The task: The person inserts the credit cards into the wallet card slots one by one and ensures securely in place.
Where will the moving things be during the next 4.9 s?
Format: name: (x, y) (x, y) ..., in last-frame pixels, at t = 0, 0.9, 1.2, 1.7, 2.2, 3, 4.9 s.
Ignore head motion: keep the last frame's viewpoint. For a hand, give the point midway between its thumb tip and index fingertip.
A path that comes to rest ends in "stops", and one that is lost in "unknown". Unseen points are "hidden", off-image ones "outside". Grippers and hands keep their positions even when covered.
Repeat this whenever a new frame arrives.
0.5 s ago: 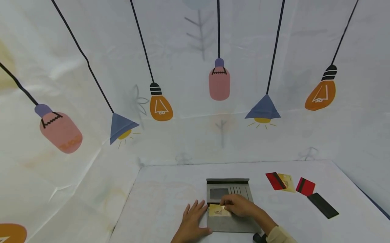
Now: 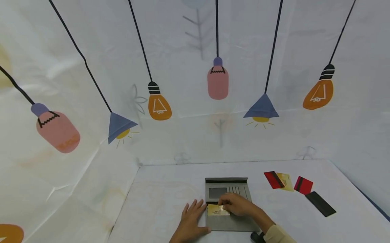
right hand: (222, 210) (223, 216) (223, 215) (221, 216) (222, 216) (242, 208) unknown

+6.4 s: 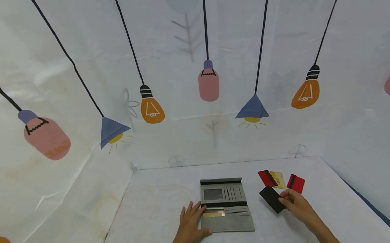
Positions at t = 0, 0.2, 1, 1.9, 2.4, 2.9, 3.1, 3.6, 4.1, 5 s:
black credit card: (273, 199) (262, 198) (248, 198) (239, 197) (236, 193) (229, 194) (227, 195) (233, 201) stops
right hand: (283, 201) (272, 200) (256, 200) (246, 199) (243, 196) (237, 196) (234, 198) (238, 201) stops

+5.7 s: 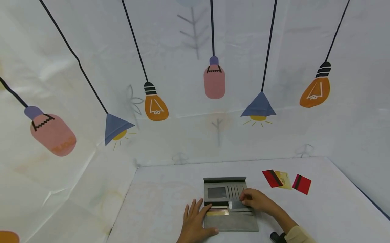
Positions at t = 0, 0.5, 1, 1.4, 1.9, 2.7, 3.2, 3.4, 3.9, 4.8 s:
right hand: (243, 206) (243, 207) (243, 209) (243, 209) (243, 210) (243, 210) (243, 210) (243, 210) (243, 210) (262, 193)

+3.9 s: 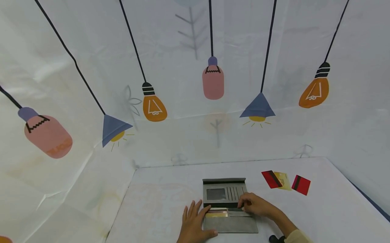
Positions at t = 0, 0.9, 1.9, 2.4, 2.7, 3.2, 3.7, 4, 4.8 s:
red card with black stripe: (272, 180) (272, 180) (269, 178) (267, 179) (255, 188) (233, 199) (231, 202) (236, 205) (240, 207)
right hand: (242, 212) (261, 194) (276, 186) (274, 181) (262, 191) (239, 202) (236, 205) (240, 206) (241, 206)

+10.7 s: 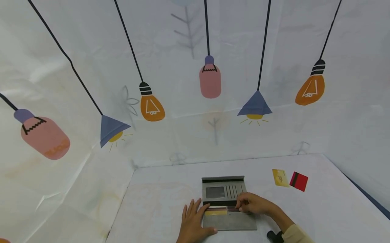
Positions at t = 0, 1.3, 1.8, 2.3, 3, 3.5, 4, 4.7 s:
right hand: (240, 213) (240, 212) (240, 212) (240, 211) (274, 188) (308, 183) (306, 185) (313, 191)

